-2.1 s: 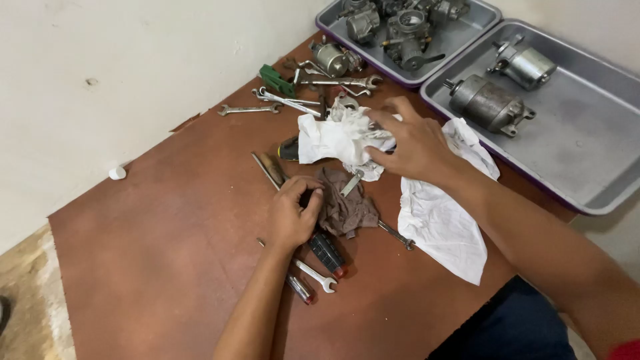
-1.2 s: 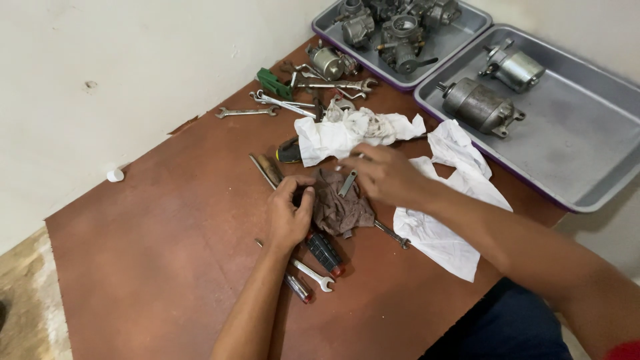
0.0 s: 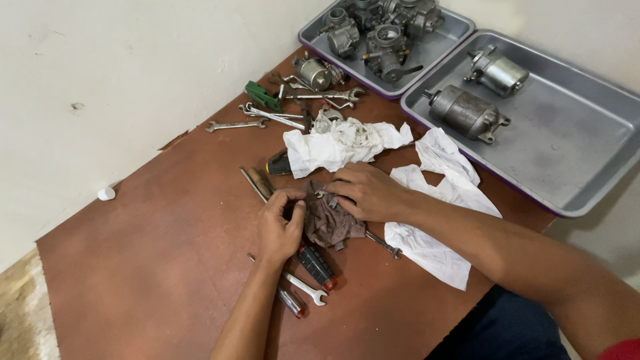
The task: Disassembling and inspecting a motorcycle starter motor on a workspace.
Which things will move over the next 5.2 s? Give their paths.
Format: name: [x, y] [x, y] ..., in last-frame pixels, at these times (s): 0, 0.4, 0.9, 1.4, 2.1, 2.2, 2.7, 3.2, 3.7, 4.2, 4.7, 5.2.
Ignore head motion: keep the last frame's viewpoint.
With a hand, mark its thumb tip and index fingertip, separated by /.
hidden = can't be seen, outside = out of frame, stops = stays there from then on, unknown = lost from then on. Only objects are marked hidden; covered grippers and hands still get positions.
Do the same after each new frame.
short flat metal spanner: [323, 195] [325, 198] [330, 202] [330, 195] [322, 194] [323, 196] [322, 195] [327, 198] [322, 192] [320, 191] [327, 197] [332, 210]
left hand: [300, 202]/[301, 195] [302, 203]/[302, 195] [307, 205]/[304, 193] [307, 202]/[307, 196] [302, 204]/[303, 197] [303, 205]/[303, 198] [303, 203]/[304, 195] [304, 202]/[306, 197] [306, 201]/[308, 193] [307, 217]/[310, 213] [305, 204]/[310, 200] [310, 216]/[314, 210]
right hand: [339, 202]/[328, 190] [342, 200]/[328, 190] [341, 202]/[331, 196] [345, 198]/[329, 190] [334, 198]/[329, 189] [334, 198]/[329, 190] [336, 198]/[331, 190] [339, 201]/[335, 191] [336, 197]/[329, 184] [330, 195]/[326, 185] [339, 200]/[334, 191] [343, 211]/[338, 202]

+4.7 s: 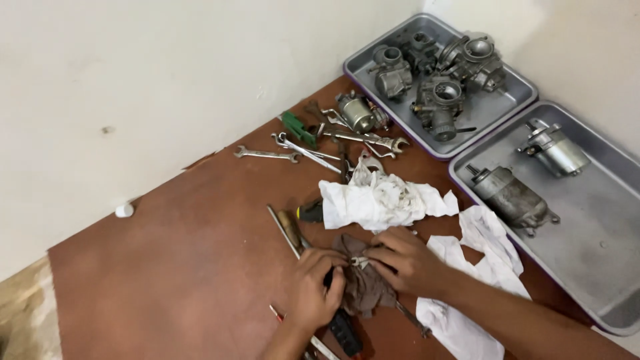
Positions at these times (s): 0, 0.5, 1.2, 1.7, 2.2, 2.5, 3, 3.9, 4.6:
brown rag: [363, 283] [363, 283] [363, 283] [363, 283] [363, 283] [355, 283] [368, 261] [275, 347] outside
short flat metal spanner: [361, 262] [363, 263] [362, 265] [358, 262] [362, 262] [362, 267] [375, 233] hidden [364, 252]
left hand: [338, 269]/[343, 264] [342, 281]/[346, 274] [346, 286]/[348, 275] [342, 285]/[344, 274] [246, 242]/[238, 234] [242, 236]/[242, 233] [242, 233]/[242, 231] [226, 234]/[226, 233] [217, 236]/[221, 235]
right hand: [372, 264]/[368, 254] [376, 274]/[371, 265] [377, 276]/[370, 268] [371, 273]/[364, 265] [367, 282]/[363, 275] [347, 283]/[345, 273] [366, 256]/[362, 255] outside outside

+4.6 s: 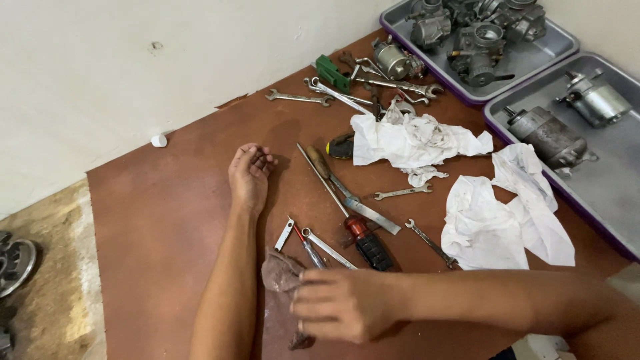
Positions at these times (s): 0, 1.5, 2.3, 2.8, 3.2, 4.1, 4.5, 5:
shiny silver starter motor: [596, 99] [596, 99] [596, 99] [596, 99] [597, 91] [607, 66] [509, 90] [368, 162]
brown rag: [285, 285] [308, 287] stops
left hand: [252, 148]/[256, 148] [259, 146]/[263, 146] [264, 146]/[266, 145] [267, 146]/[268, 146] [268, 147]/[269, 146] [268, 147]/[268, 146] [270, 146]/[270, 145] [276, 148]/[276, 146]
right hand: [323, 334]/[305, 323] [482, 151]/[485, 148] [535, 131]/[551, 104] [587, 109]/[620, 77] [571, 103]/[606, 70] [580, 97]/[630, 64] [484, 120]/[510, 78] [357, 185]/[363, 143]

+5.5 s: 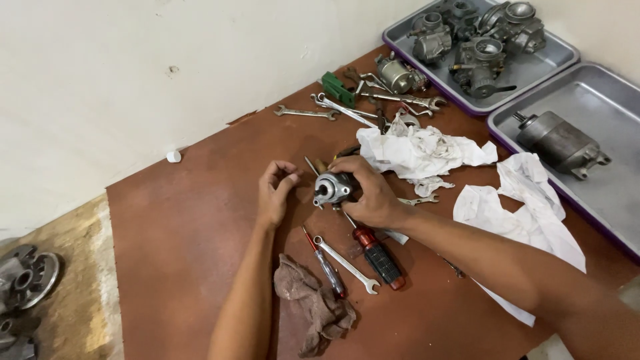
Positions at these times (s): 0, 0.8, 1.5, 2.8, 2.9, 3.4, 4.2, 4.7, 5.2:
shiny silver starter motor: [334, 189] [332, 184] [331, 184] [327, 180] [327, 184] [321, 198] [316, 198] [323, 181] [315, 189]
left hand: [295, 176]/[294, 171] [281, 173]/[300, 177] [320, 197]/[312, 172] [306, 184]/[311, 177] [301, 179]/[309, 164] [296, 175]/[313, 166] [295, 190]/[315, 177] [297, 183]/[313, 172] [302, 183]/[314, 172]
right hand: [342, 200]/[335, 170] [338, 196]/[332, 168] [334, 198]/[332, 167] [330, 199]/[336, 160] [328, 203]/[333, 165] [319, 218]/[322, 180] [315, 221]/[316, 182] [328, 186]/[330, 155] [322, 196]/[323, 166]

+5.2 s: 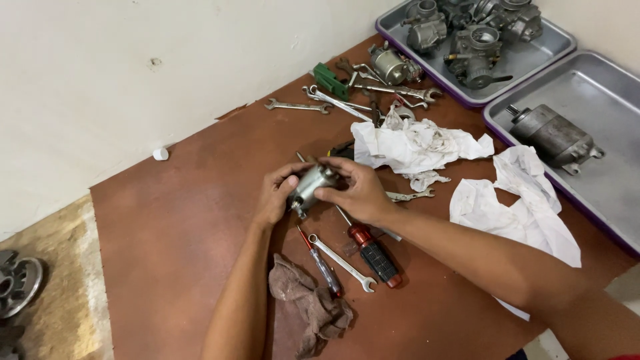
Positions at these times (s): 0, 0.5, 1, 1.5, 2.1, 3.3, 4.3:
shiny silver starter motor: [311, 187] [308, 194] [312, 202] [311, 193] stops
small open-ended wrench: [411, 196] [411, 196] [411, 196] [411, 196] [411, 196] [397, 199] [367, 182]
left hand: [297, 180]/[310, 168] [296, 178]/[308, 166] [308, 193]/[313, 174] [315, 203]/[315, 175] [313, 200]/[313, 178] [316, 202]/[316, 180] [318, 203]/[318, 181]
right hand: [318, 194]/[319, 162] [314, 206]/[317, 171] [315, 218]/[316, 181] [323, 217]/[325, 176] [371, 167]/[365, 158] [403, 195]/[398, 188] [365, 186]/[362, 178]

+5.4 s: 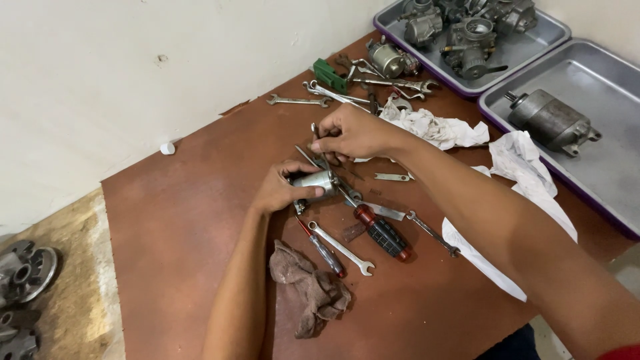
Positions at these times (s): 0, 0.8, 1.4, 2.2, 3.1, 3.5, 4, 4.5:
small open-ended wrench: [322, 152] [317, 173] [335, 148] [347, 151] [337, 156] [400, 113] [425, 160] [430, 124]
crumpled stained white tissue: [425, 129] [425, 129] [425, 129] [425, 129] [425, 129] [400, 140] [422, 169] [437, 165]
right hand: [313, 148]/[321, 153] [325, 184]/[318, 173] [349, 148]/[341, 145] [337, 169]/[343, 157] [332, 152]/[333, 157] [386, 115]/[390, 117] [441, 171]/[431, 169] [422, 149]/[424, 139]

